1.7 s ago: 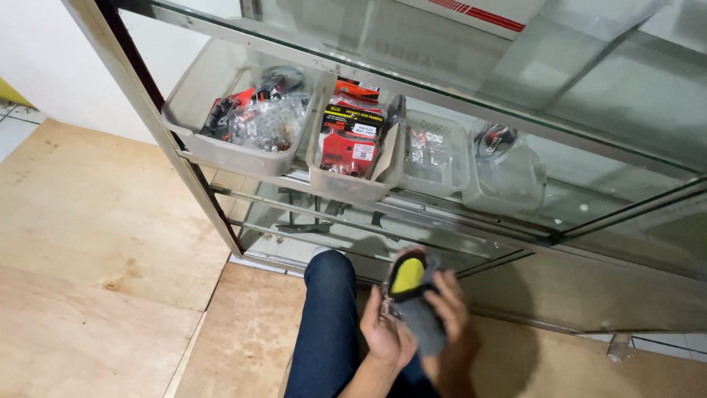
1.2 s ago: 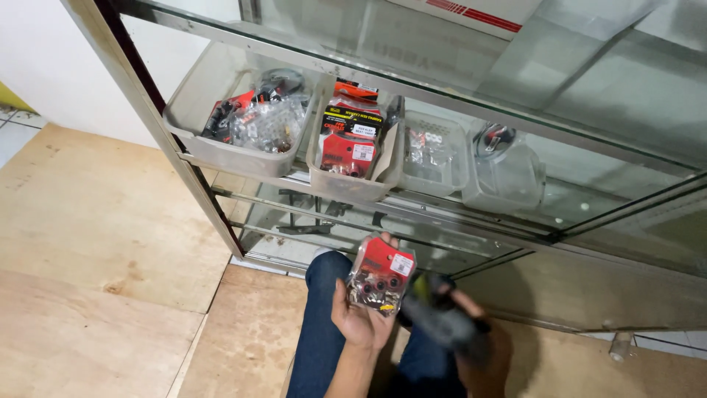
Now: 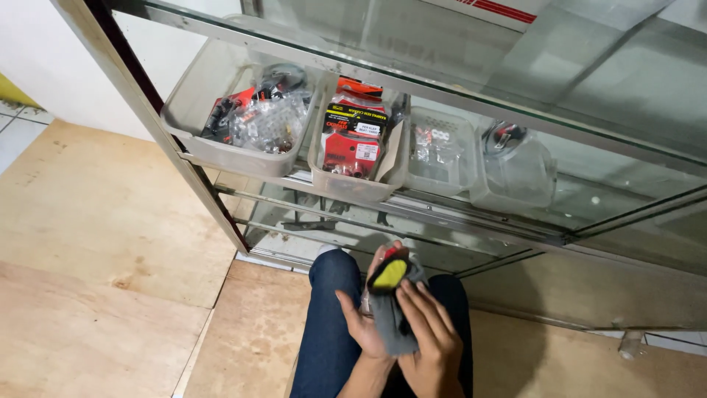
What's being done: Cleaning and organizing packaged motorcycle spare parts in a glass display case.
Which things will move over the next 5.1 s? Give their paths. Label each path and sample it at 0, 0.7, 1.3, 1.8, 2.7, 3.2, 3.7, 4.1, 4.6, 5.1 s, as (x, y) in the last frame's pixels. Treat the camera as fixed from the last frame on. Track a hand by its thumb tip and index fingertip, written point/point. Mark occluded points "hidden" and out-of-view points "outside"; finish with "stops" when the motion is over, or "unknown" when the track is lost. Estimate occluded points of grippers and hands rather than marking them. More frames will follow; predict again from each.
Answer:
red blister pack of small parts: (377, 283) (377, 297) (386, 276) (394, 274) (404, 279) (410, 269) (413, 268) (411, 270) (400, 274) (403, 277)
grey and yellow cleaning cloth: (393, 301) (405, 294) (454, 304) (397, 332) (451, 358) (412, 322) (440, 290) (458, 350) (405, 355) (456, 308)
left hand: (333, 288)/(382, 250) (343, 291)/(391, 248) (336, 280)/(375, 236) (347, 277)/(386, 242) (354, 272)/(396, 240) (365, 271)/(406, 241) (379, 270)/(418, 242) (362, 274)/(395, 235) (350, 276)/(384, 237) (355, 275)/(391, 236)
right hand: (397, 328)/(399, 291) (411, 318)/(413, 281) (460, 307)/(458, 284) (413, 348)/(409, 322) (464, 361)/(460, 337) (426, 345)/(421, 312) (447, 319)/(449, 287) (465, 348)/(459, 331) (427, 374)/(417, 344) (454, 314)/(466, 294)

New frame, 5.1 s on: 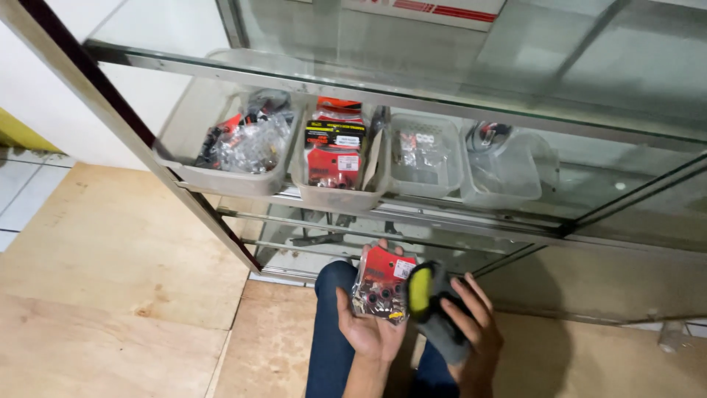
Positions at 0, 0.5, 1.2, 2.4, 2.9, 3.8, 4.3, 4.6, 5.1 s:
red blister pack of small parts: (383, 283) (385, 281) (398, 286) (407, 278) (399, 293) (393, 290) (390, 287) (391, 279) (398, 296)
grey and yellow cleaning cloth: (437, 310) (425, 359) (440, 346) (425, 321) (460, 321) (426, 320) (447, 341) (406, 331) (449, 318)
left hand: (335, 286)/(369, 244) (337, 285)/(370, 244) (353, 286)/(387, 248) (384, 308)/(401, 259) (355, 299)/(388, 254) (356, 295)/(392, 252) (343, 290)/(376, 249) (352, 293)/(384, 252) (357, 299)/(395, 256)
right hand: (436, 316)/(445, 296) (438, 362)/(432, 335) (450, 345)/(447, 326) (432, 334)/(434, 311) (471, 336)/(473, 310) (437, 333)/(445, 304) (440, 343)/(443, 311) (416, 346)/(424, 314) (449, 337)/(453, 311)

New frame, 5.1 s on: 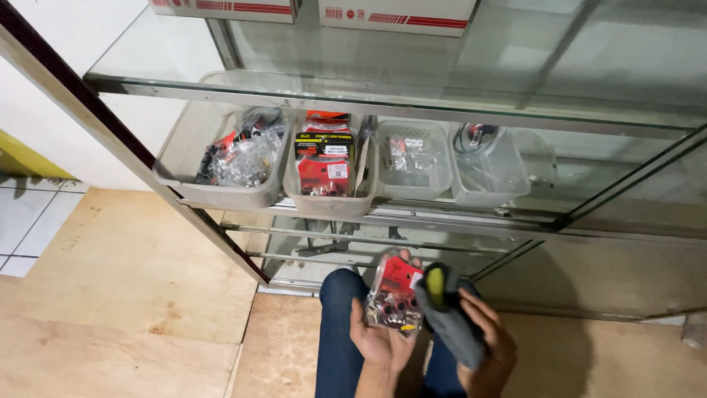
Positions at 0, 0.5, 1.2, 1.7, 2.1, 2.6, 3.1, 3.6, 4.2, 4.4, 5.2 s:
red blister pack of small parts: (394, 293) (396, 287) (377, 275) (391, 287) (375, 282) (390, 282) (398, 285) (378, 279) (379, 275) (373, 281) (400, 312)
grey and yellow cleaning cloth: (447, 314) (417, 362) (385, 331) (426, 304) (397, 356) (417, 309) (454, 323) (385, 344) (401, 317) (392, 356) (425, 306)
left hand: (353, 297)/(390, 254) (346, 294)/(384, 252) (336, 292)/(363, 251) (355, 294)/(386, 253) (331, 292)/(360, 253) (359, 292)/(391, 253) (351, 290)/(389, 250) (334, 289)/(365, 250) (342, 291)/(372, 252) (328, 288)/(362, 249) (392, 287)/(412, 257)
right hand: (448, 333)/(451, 307) (443, 377)/(426, 337) (404, 343)/(398, 315) (438, 314)/(443, 291) (407, 353)/(402, 340) (427, 322)/(432, 296) (463, 322)/(462, 303) (398, 357)/(391, 333) (415, 339)/(407, 307) (409, 372)/(395, 344) (429, 320)/(432, 296)

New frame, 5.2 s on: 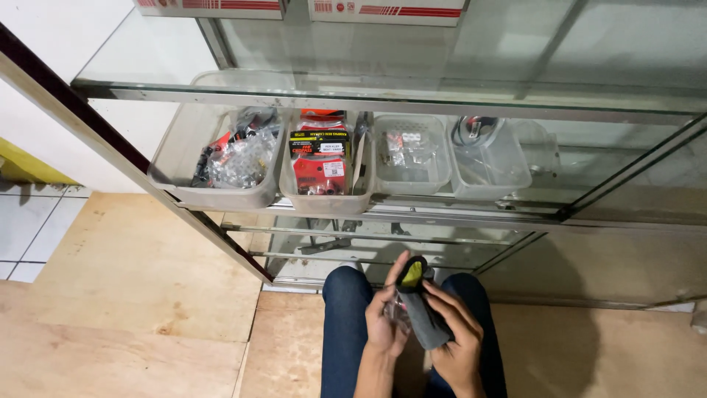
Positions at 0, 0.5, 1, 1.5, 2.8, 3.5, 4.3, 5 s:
red blister pack of small parts: (397, 310) (408, 280) (364, 277) (367, 272) (392, 273) (396, 277) (400, 284) (399, 275)
grey and yellow cleaning cloth: (421, 303) (455, 281) (449, 283) (387, 321) (393, 326) (395, 334) (407, 362) (428, 323)
left hand: (387, 285)/(407, 253) (406, 286)/(366, 250) (363, 295)/(358, 249) (338, 278)/(353, 247) (365, 271)/(388, 252) (370, 274)/(389, 253) stops
right hand: (425, 317)/(428, 293) (430, 299)/(448, 266) (435, 297)/(445, 278) (400, 333)/(393, 308) (407, 333)/(406, 304) (406, 343)/(405, 312) (421, 371)/(408, 333) (431, 328)/(430, 309)

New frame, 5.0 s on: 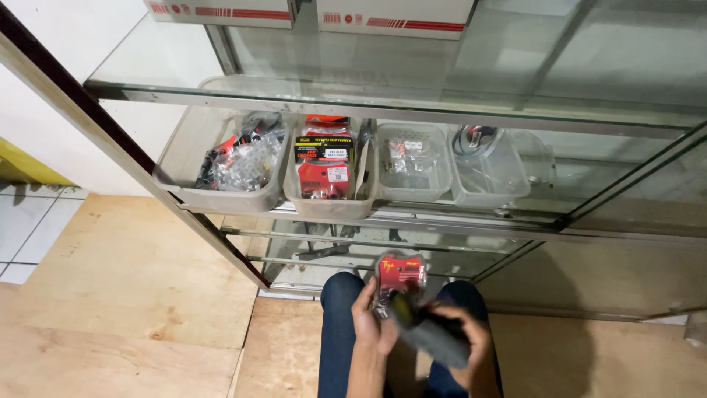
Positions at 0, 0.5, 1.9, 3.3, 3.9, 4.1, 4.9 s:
red blister pack of small parts: (400, 282) (410, 287) (403, 291) (391, 288) (484, 217) (520, 195) (548, 192)
grey and yellow cleaning cloth: (429, 331) (415, 330) (425, 356) (458, 369) (407, 309) (404, 306) (387, 310)
left hand: (373, 281)/(392, 263) (381, 281)/(406, 272) (375, 281)/(394, 259) (366, 292)/(377, 267) (468, 229)/(459, 184) (506, 198)/(505, 161) (503, 194)/(535, 167)
right hand: (432, 335)/(430, 316) (425, 340)/(422, 321) (426, 352)/(423, 331) (436, 372)/(437, 341) (417, 323)/(413, 305) (418, 323)/(413, 310) (400, 333)/(397, 325)

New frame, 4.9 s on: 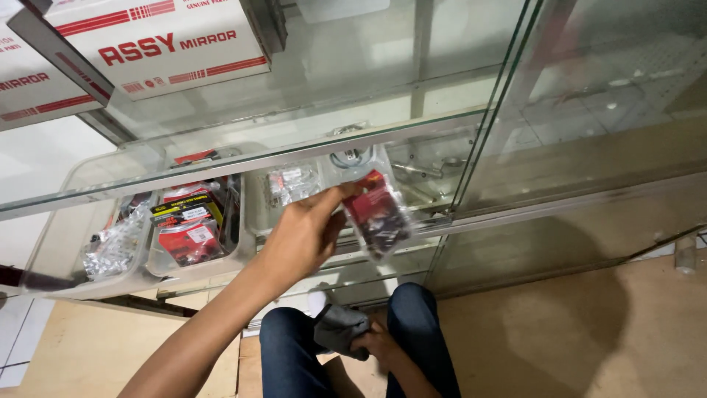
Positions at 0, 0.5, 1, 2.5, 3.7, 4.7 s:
red blister pack of small parts: (376, 214) (367, 187) (361, 168) (356, 156) stops
grey and yellow cleaning cloth: (341, 329) (340, 334) (341, 332) (332, 339) stops
left hand: (333, 228)/(351, 194) (339, 204)/(349, 189) (345, 173)/(352, 153) (359, 129)/(351, 119) (356, 137)/(355, 107) (352, 134)/(348, 121)
right hand: (358, 350)/(353, 344) (351, 349)/(351, 333) (352, 350)/(348, 330) (343, 355)/(340, 338) (342, 357)/(337, 333) (340, 358)/(332, 337)

